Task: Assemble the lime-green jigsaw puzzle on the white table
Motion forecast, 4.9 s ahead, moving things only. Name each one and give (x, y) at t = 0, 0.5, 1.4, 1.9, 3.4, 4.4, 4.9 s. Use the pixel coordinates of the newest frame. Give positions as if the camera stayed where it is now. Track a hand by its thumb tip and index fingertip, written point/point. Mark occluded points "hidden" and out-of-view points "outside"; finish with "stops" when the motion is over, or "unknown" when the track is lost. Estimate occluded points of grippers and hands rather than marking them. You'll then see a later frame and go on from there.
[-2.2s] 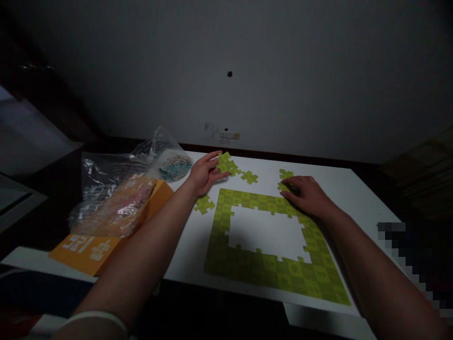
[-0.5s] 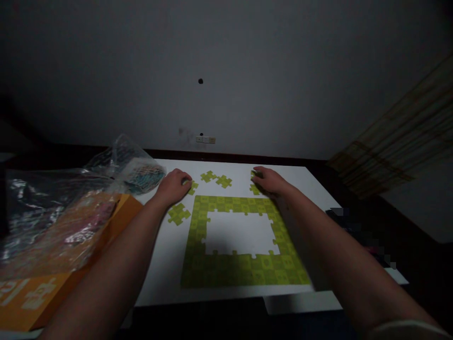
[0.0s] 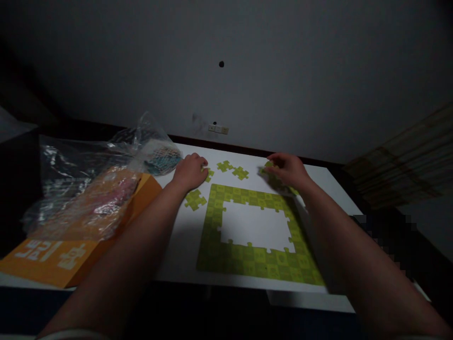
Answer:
lime-green jigsaw piece: (270, 169) (253, 190) (245, 180) (250, 176) (263, 168) stops
left hand: (206, 169)/(208, 166) (245, 193)/(244, 190) (241, 173)/(242, 175) (243, 177)/(238, 180) (212, 176)/(212, 170) stops
right hand: (262, 169)/(266, 162) (257, 183)/(253, 176) (253, 187)/(253, 187) (255, 184)/(256, 183) (270, 177)/(268, 175) (267, 176)/(271, 167) (267, 176)/(271, 167)

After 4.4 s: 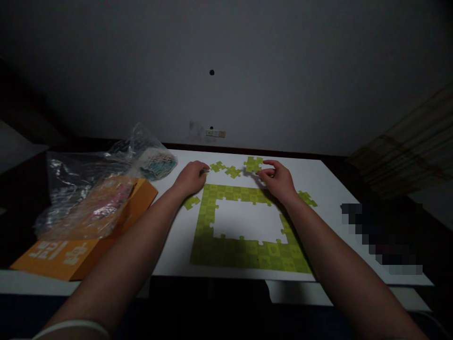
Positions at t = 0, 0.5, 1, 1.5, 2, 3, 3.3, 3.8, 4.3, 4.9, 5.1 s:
lime-green jigsaw piece: (253, 165) (253, 165) (253, 164) (229, 203) (224, 223) (222, 230) stops
right hand: (257, 172)/(261, 164) (257, 172)/(261, 164) (257, 172)/(261, 164) (242, 208)/(230, 193) (227, 223)/(230, 216) (222, 229)/(223, 221) (226, 230)/(228, 225) (229, 231)/(231, 226) (225, 243)/(215, 235) (250, 179)/(247, 175) (231, 177)/(233, 169)

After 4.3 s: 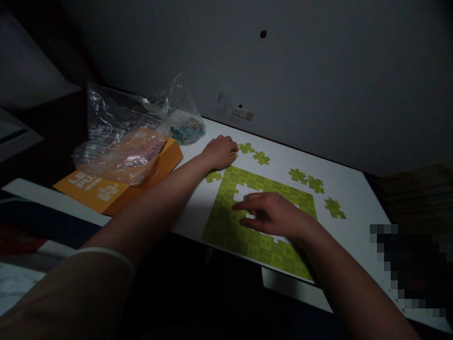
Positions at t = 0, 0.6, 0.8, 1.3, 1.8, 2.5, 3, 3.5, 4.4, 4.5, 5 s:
lime-green jigsaw piece: (262, 158) (262, 158) (259, 155) (271, 164) (280, 162) (273, 163) (270, 157) (268, 156) (272, 165) (275, 165) (327, 157)
left hand: (233, 155)/(236, 152) (235, 156)/(237, 150) (235, 156)/(236, 150) (234, 156)/(236, 151) (267, 165)/(265, 165) (264, 164)/(258, 167) (261, 157)/(257, 160) (258, 157)/(255, 161) (262, 167)/(259, 169) (263, 167)/(259, 169) (257, 165)/(254, 168)
right hand: (242, 223)/(233, 213) (279, 168)/(276, 164) (258, 161)/(261, 153) (268, 170)/(270, 156) (288, 161)/(283, 164) (281, 164)/(279, 168) (283, 161)/(276, 165) (298, 155)/(283, 162) (275, 170)/(276, 166) (280, 167)/(281, 163) (333, 158)/(331, 160)

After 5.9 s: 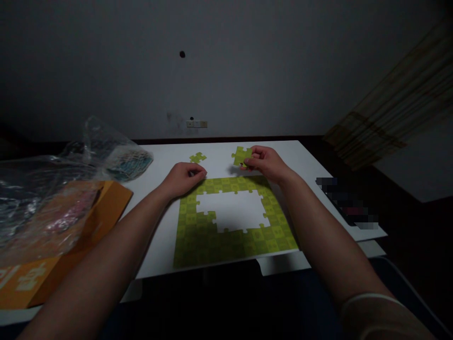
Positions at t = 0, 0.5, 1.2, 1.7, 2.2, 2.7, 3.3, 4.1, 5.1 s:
lime-green jigsaw piece: (242, 156) (242, 156) (242, 156) (246, 184) (245, 181) (245, 181) (245, 175) (253, 196) (248, 197)
right hand: (241, 163)/(248, 160) (241, 162)/(248, 159) (241, 162)/(248, 158) (250, 184)/(248, 179) (252, 185)/(245, 178) (251, 186)/(245, 179) (248, 175)/(246, 171) (256, 197)/(262, 193) (253, 199)/(244, 191)

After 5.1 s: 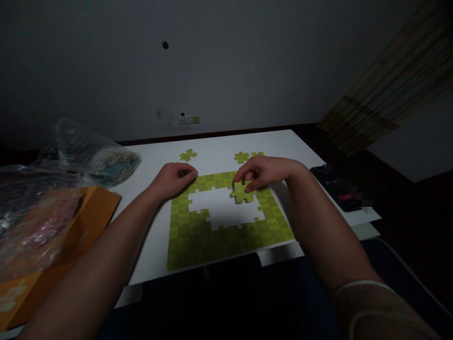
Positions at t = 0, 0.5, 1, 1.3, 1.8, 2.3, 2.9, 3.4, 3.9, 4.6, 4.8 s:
lime-green jigsaw piece: (242, 192) (250, 203) (242, 197) (240, 187) (246, 192) (246, 192) (246, 192) (244, 193) (199, 161) (221, 182) (230, 193)
left hand: (197, 174)/(197, 176) (197, 174)/(197, 176) (197, 174)/(197, 176) (197, 174)/(197, 176) (197, 174)/(197, 176) (197, 174)/(198, 176) (239, 207)/(245, 199) (242, 202)/(250, 188) (201, 159)/(192, 156) (216, 184)/(218, 178) (224, 192)/(229, 187)
right hand: (246, 194)/(237, 186) (252, 204)/(250, 198) (243, 196)/(245, 191) (241, 185)/(239, 182) (247, 189)/(244, 184) (244, 151)/(244, 158) (244, 147)/(241, 154) (242, 149)/(241, 155) (243, 151)/(242, 156) stops

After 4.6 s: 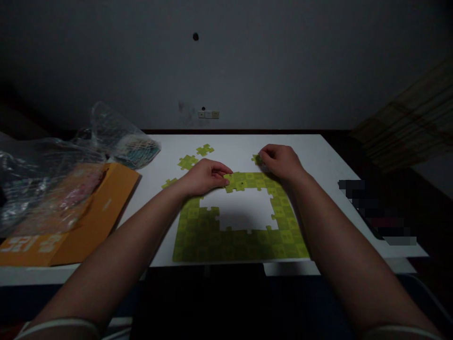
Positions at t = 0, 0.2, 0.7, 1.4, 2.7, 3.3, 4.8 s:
lime-green jigsaw piece: (234, 181) (243, 194) (244, 195) (243, 195) (217, 187) (221, 189) (232, 219)
left hand: (230, 182)/(232, 177) (237, 192)/(242, 188) (238, 193)/(247, 188) (241, 206)/(243, 189) (219, 188)/(217, 182) (219, 185)/(218, 183) (227, 215)/(227, 212)
right hand: (261, 154)/(259, 157) (260, 155)/(257, 158) (258, 156)/(255, 159) (258, 157)/(255, 159) (255, 158)/(255, 161) stops

